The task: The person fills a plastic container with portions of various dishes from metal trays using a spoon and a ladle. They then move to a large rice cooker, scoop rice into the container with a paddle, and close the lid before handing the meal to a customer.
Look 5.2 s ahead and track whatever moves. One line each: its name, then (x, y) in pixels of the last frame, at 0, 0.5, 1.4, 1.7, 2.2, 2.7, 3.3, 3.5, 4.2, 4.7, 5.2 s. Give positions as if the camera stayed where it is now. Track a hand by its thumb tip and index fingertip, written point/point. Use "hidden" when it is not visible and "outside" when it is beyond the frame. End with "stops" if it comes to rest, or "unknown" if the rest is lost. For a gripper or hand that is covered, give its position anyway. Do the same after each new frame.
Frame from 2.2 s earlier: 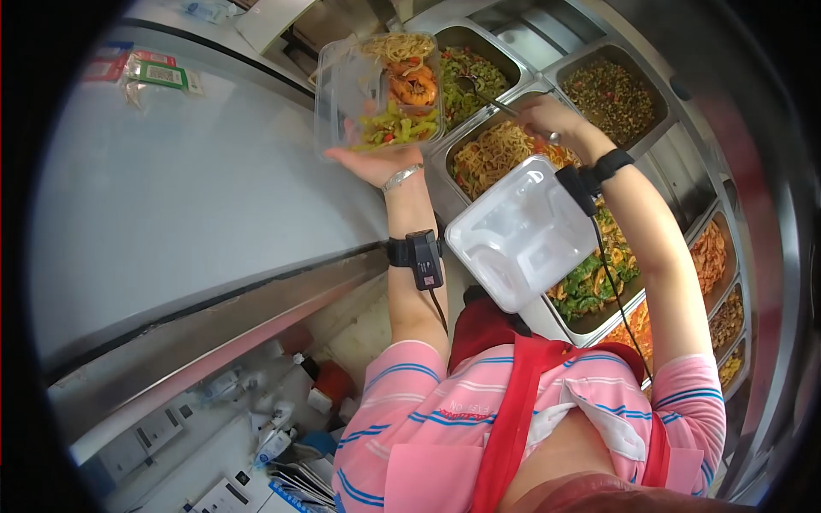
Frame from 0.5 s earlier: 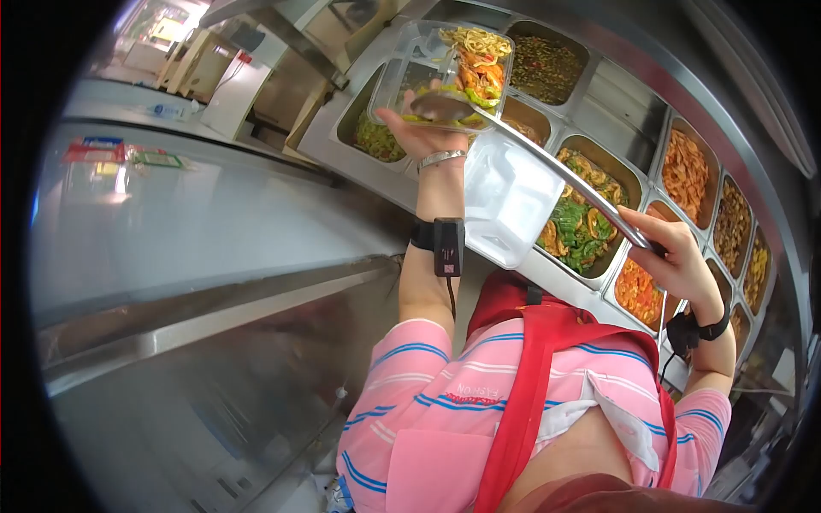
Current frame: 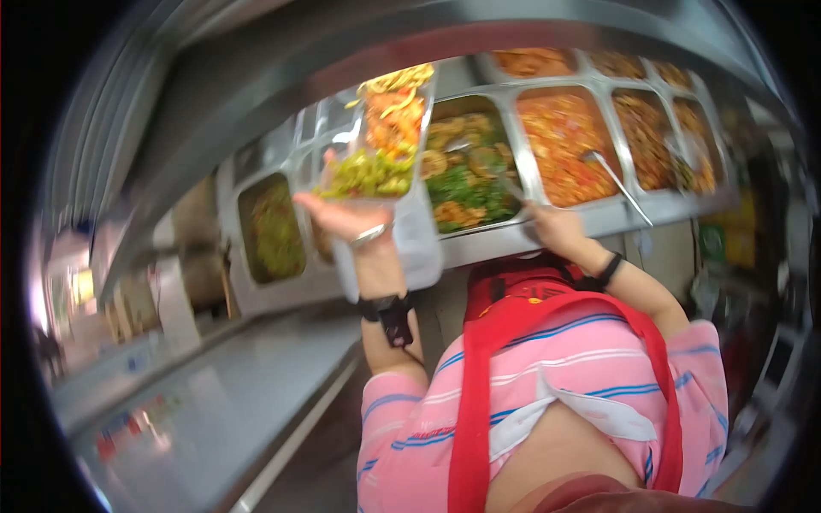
clear meal container with noodles, shrimp and green peppers: (372, 135) (693, 254) (781, 255) (789, 234) (794, 197) (796, 181) (801, 191) (802, 195) (810, 215) (807, 204) (804, 200)
long metal serving spoon: (513, 190) (634, 234) hidden hidden hidden hidden hidden hidden hidden hidden hidden
white plastic rice paddle: hidden hidden hidden hidden hidden (798, 250) (799, 237) (796, 231) hidden (800, 245) (799, 233)
left hand: (298, 197)/(336, 153) (674, 202)/(691, 229) (779, 225)/(781, 239) (789, 206)/(789, 217) (797, 176)/(795, 180) (798, 161)/(796, 167) unknown
right hand: (536, 225)/(528, 203) (742, 248)/(716, 228) (786, 293)/(782, 279) (793, 266)/(788, 254) (812, 254)/(810, 254) (798, 260)/(797, 259) (801, 243)/(799, 242) (798, 236)/(796, 236) unknown

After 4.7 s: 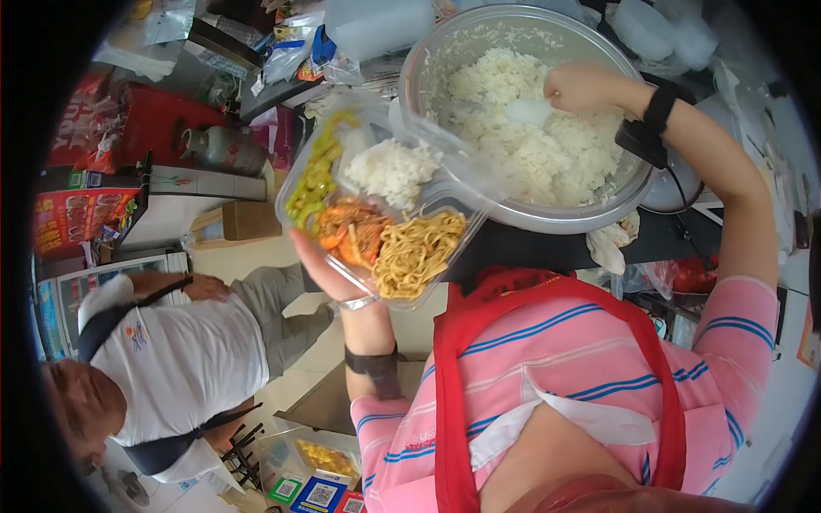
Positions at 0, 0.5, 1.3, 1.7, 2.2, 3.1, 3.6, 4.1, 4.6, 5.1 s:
clear meal container with noodles, shrimp and green peppers: (389, 203) (383, 214) (466, 151) (420, 173) (390, 185) (447, 141) (410, 157) (357, 194) (401, 170) (453, 163)
white plastic rice paddle: (539, 109) (503, 133) (523, 46) (553, 50) (488, 97) (536, 46) (552, 44) (518, 133) (541, 58) (509, 74)
left hand: (293, 235)/(331, 188) (290, 247)/(328, 206) (359, 176)/(404, 135) (314, 201)/(362, 160) (293, 223)/(331, 177) (339, 176)/(380, 125) (307, 191)/(347, 144) (268, 237)/(294, 192) (299, 198)/(342, 152) (332, 172)/(384, 129)
right hand: (562, 97)/(559, 96) (525, 132)/(522, 135) (615, 114)/(592, 77) (595, 63)/(589, 58) (507, 94)/(504, 96) (639, 113)/(616, 71) (611, 75)/(603, 63) (543, 133)/(540, 139) (592, 67)/(579, 69) (626, 128)/(590, 86)

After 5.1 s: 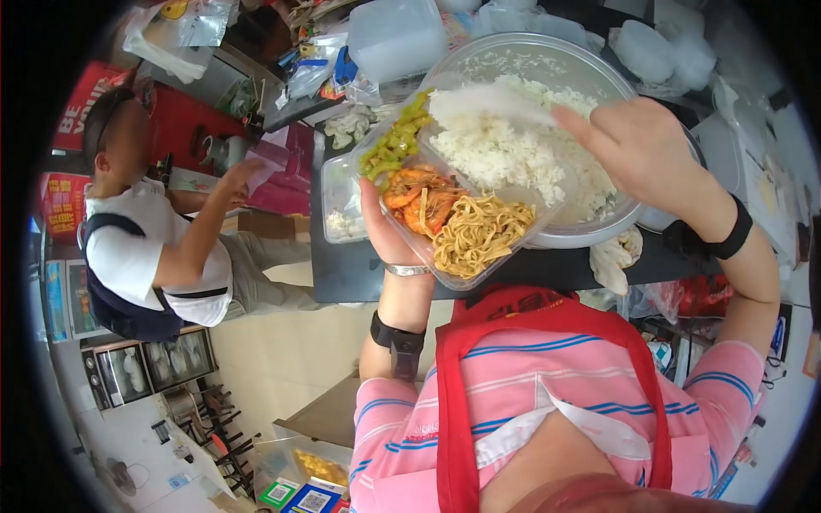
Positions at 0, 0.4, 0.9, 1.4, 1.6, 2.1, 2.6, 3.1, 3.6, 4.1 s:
clear meal container with noodles, shrimp and green peppers: (459, 181) (455, 182) (395, 216) (391, 222) (400, 215) (465, 175) (460, 180) (460, 181) (391, 216) (377, 227)
white plastic rice paddle: (503, 105) (514, 160) (536, 116) (516, 149) (518, 132) (502, 75) (546, 112) (501, 117) (533, 103) (489, 129)
left hand: (356, 184)/(401, 150) (350, 187)/(403, 157) (303, 240)/(342, 206) (301, 242)/(338, 208) (307, 235)/(349, 201) (362, 175)/(421, 146) (350, 191)/(409, 156) (349, 191)/(406, 156) (302, 240)/(340, 205) (294, 255)/(321, 218)
right hand: (604, 146)/(569, 111) (619, 186)/(583, 162) (574, 119)/(561, 112) (543, 150)/(537, 155) (557, 134)/(546, 137) (578, 125)/(545, 87) (622, 163)/(600, 128) (598, 148)/(560, 128) (572, 106)/(557, 97) (510, 129)/(505, 134)

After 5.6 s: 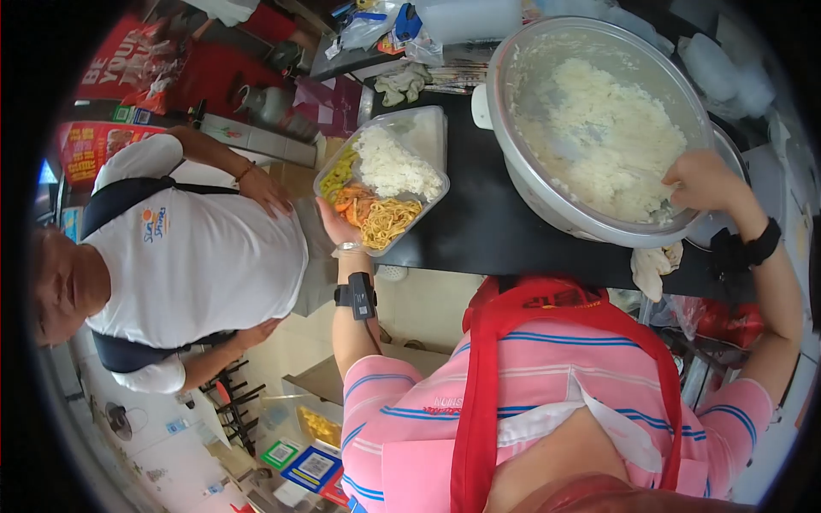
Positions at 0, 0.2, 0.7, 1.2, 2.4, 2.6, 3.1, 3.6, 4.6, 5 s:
clear meal container with noodles, shrimp and green peppers: (380, 187) (389, 168) (401, 158) (409, 161) (409, 161) (409, 161) (406, 152) (412, 142) (401, 139) (399, 142)
white plastic rice paddle: (659, 192) (673, 181) stops
clear plastic container lid: hidden hidden (453, 4) (447, 7) (399, 172) (399, 161) (403, 149) (410, 138) (397, 136) (397, 139)
left hand: (315, 198)/(336, 180) (325, 166)/(355, 154) (335, 133)/(375, 135) (337, 134)/(356, 148) (354, 180)/(348, 156) (354, 167)/(351, 152) (364, 158)/(362, 147) (371, 111)/(372, 111) (364, 174)/(368, 167) (368, 183)/(365, 177)
right hand: (678, 186)/(674, 181) (645, 67)/(650, 60) (468, 5)/outside outside (450, 161)/(448, 163) (443, 150)/(440, 155) (437, 137)/(441, 138) (429, 84)/(434, 84) (440, 165)/(440, 163) (437, 171)/(438, 168)

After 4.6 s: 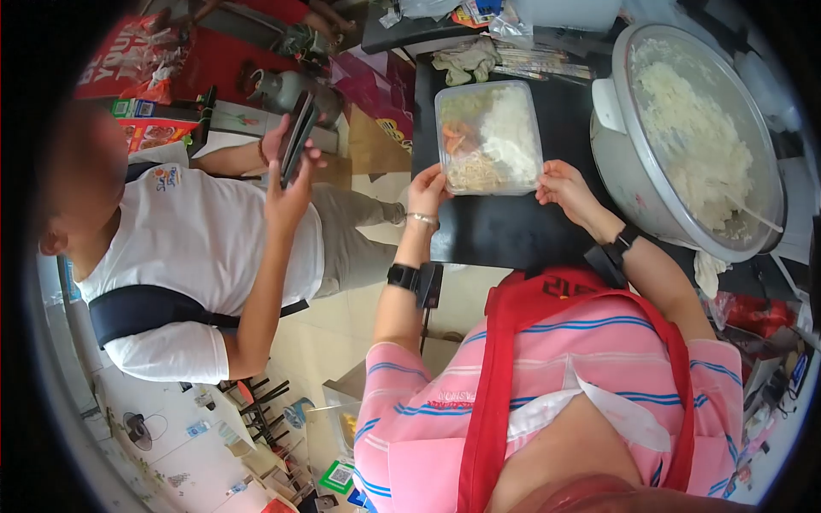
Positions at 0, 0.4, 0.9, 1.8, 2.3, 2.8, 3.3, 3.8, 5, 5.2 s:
clear meal container with noodles, shrimp and green peppers: (488, 139) (491, 152) (563, 119) stops
white plastic rice paddle: (745, 209) (745, 209) (745, 209) (745, 209) (745, 209) (745, 209) (745, 209) (745, 209) (701, 181) (687, 171)
clear plastic container lid: (488, 136) (491, 153) (565, 116) stops
clear meal container with tomato egg, meat and beans: hidden hidden hidden (470, 493) (469, 492) (482, 497) (527, 476) (557, 372) (572, 197) (583, 195)
left hand: (443, 176)/(446, 167) (449, 187)/(442, 179) (528, 242)/(516, 236) (504, 497)/(504, 493) (486, 499)/(488, 496) (502, 502)/(502, 499) (535, 485)/(537, 485) (494, 427)/(515, 378) (478, 215)/(524, 173) (490, 215)/(538, 171)
right hand: (540, 176)/(539, 173) (539, 184)/(537, 179) (553, 241)/(551, 230) (557, 255)/(550, 244) (555, 309)/(547, 303) (500, 419)/(492, 417) (515, 448)/(513, 441) (613, 308)/(588, 306) (723, 181)/(724, 188) (706, 167)/(707, 176)

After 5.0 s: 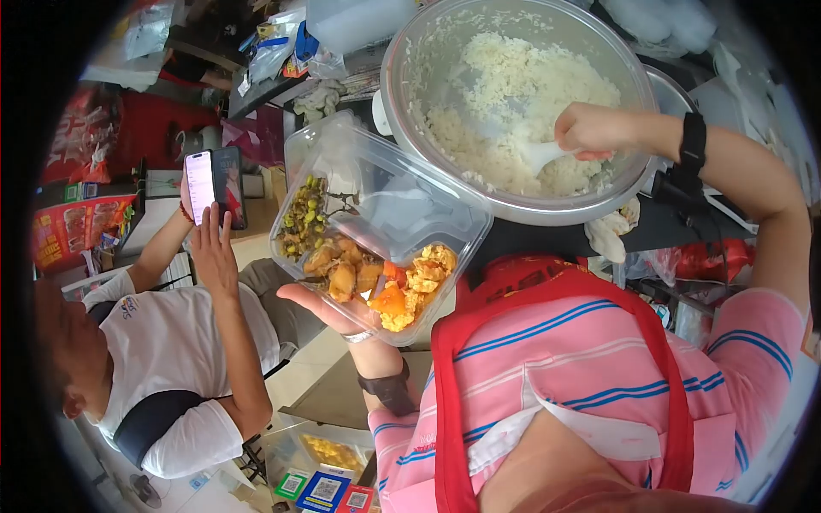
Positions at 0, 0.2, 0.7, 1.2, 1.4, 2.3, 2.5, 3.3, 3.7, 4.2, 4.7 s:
white plastic rice paddle: (552, 153) (534, 146) (520, 137) (539, 72) (555, 41) (512, 93) (544, 59) (565, 122) (557, 72) (513, 121) (557, 75)
clear meal container with tomato egg, meat and beans: (381, 233) (393, 226) (401, 228) (459, 172) (452, 178) (417, 225) (436, 198) (480, 153) (430, 200) (406, 227) (421, 175)
left hand: (284, 291)/(323, 226) (295, 286)/(337, 219) (304, 285)/(341, 220) (346, 220)/(401, 151) (336, 233)/(387, 167) (315, 292)/(353, 229) (325, 259)/(373, 190) (366, 198)/(423, 130) (321, 256)/(366, 190) (312, 297)/(344, 229) (323, 248)/(350, 177)
right hand: (571, 151)/(575, 159) (547, 143)/(550, 152) (544, 132)/(541, 143) (611, 87)/(589, 66) (609, 57)/(594, 48) (545, 94)/(541, 102) (590, 62)/(580, 69) (655, 192)/(643, 160) (600, 79)/(590, 74) (541, 115)/(541, 125) (606, 90)/(592, 96)

